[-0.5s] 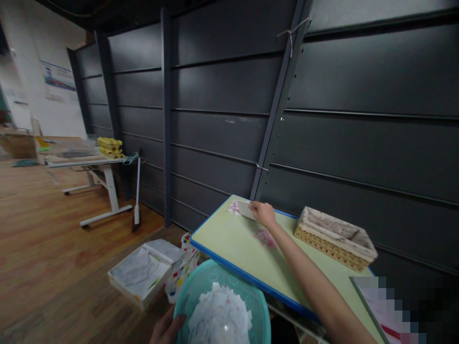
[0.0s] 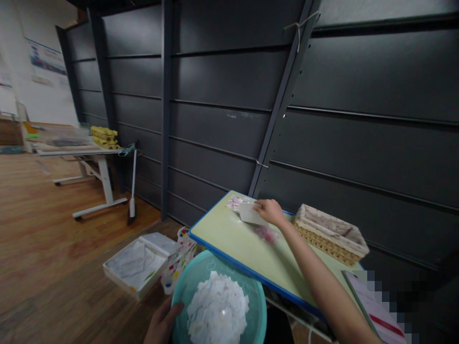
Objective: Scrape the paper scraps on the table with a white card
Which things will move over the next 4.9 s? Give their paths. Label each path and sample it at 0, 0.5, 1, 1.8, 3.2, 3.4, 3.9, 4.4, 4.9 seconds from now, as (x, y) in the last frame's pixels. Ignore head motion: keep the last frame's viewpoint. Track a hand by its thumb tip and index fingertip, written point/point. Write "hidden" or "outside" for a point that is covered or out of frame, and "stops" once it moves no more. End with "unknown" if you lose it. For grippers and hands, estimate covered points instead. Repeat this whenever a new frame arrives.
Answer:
white card: (250, 214) (250, 216) (252, 223) (245, 231) (236, 238) (236, 226) (237, 232) (255, 208) (249, 206)
teal plastic basket of paper scraps: (219, 304) (216, 302) (218, 305) (207, 307) (207, 292) (205, 291) (206, 293) (215, 310) (220, 310)
left hand: (183, 301)/(185, 293) (183, 298)/(184, 292) (184, 298)/(185, 292) (176, 302)/(175, 290) (177, 294)/(176, 285) (174, 291)/(175, 285) (175, 290)/(175, 283) (180, 306)/(182, 294) (184, 313)/(185, 306)
right hand: (255, 207)/(253, 205) (258, 213)/(256, 210) (260, 216)/(257, 214) (254, 230)/(255, 224) (246, 231)/(239, 227) (245, 223)/(240, 218) (245, 228)/(240, 223) (263, 206)/(262, 204) (256, 203)/(255, 203)

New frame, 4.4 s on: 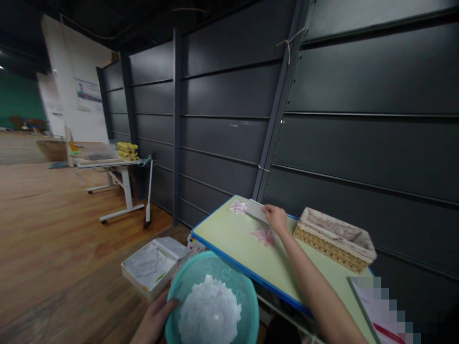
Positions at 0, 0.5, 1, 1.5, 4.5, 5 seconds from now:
white card: (257, 211) (251, 209) (255, 212) (248, 211) stops
left hand: (180, 295)/(183, 286) (183, 301)/(185, 297) stops
right hand: (264, 209)/(263, 208) (257, 206)/(257, 206) (261, 206)/(261, 207) (253, 206)/(253, 204) (256, 207)/(255, 206) (255, 208)/(252, 208)

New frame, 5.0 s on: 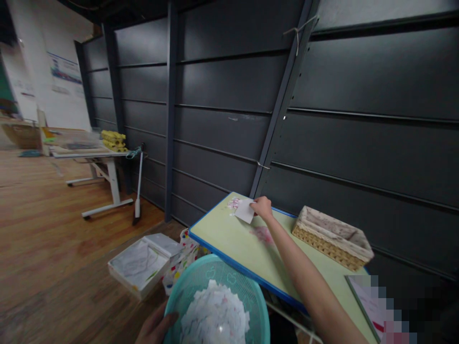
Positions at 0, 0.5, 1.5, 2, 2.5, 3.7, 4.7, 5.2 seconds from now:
white card: (245, 210) (242, 209) (237, 214) (236, 216) (237, 215) (234, 217) stops
right hand: (254, 206)/(251, 206) (250, 204)/(249, 204) (246, 209)/(244, 209) (247, 212)/(245, 212) (246, 212)/(245, 212) (242, 212)/(241, 211) stops

